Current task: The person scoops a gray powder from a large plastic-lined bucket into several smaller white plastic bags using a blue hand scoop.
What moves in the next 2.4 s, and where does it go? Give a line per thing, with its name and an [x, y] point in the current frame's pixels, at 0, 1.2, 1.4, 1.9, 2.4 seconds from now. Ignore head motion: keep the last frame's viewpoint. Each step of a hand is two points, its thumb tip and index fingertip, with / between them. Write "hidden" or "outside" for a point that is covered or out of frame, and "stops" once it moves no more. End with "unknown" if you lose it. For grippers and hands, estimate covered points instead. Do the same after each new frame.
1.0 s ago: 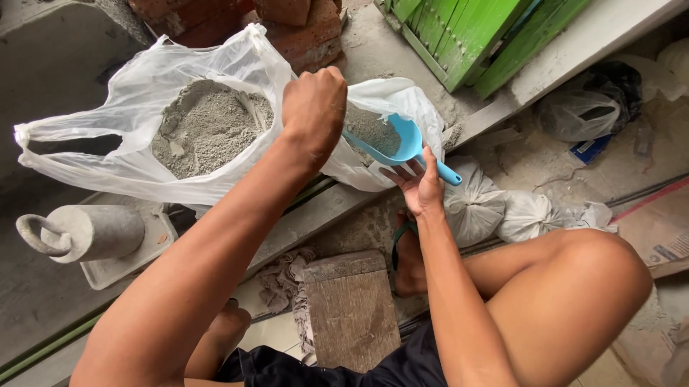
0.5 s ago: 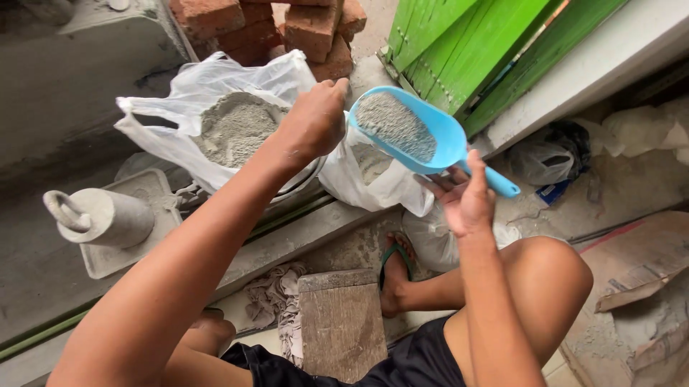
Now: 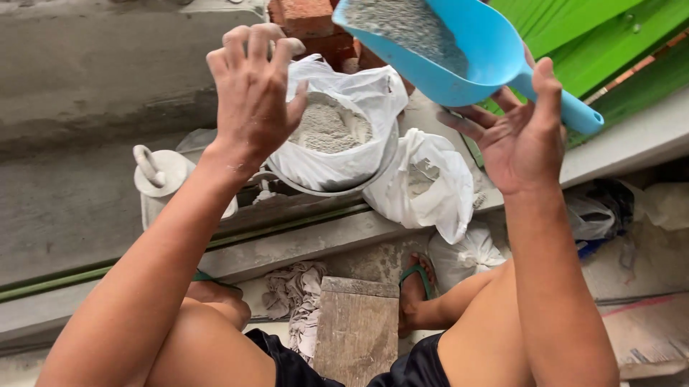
blue plastic scoop: [458, 52] [354, 103] [353, 101] [362, 98] [370, 91]
white plastic bag full of gray powder: [332, 129] [318, 152] [318, 147] [317, 145] [316, 139]
left hand: [307, 83]/[294, 54] [273, 61]/[277, 88] [271, 58]/[274, 87] [263, 62]/[268, 91] [265, 66]/[268, 91]
right hand: [543, 72]/[507, 48] [386, 98]/[380, 79] [385, 100]/[381, 80] [392, 94]/[392, 77] [402, 89]/[402, 73]

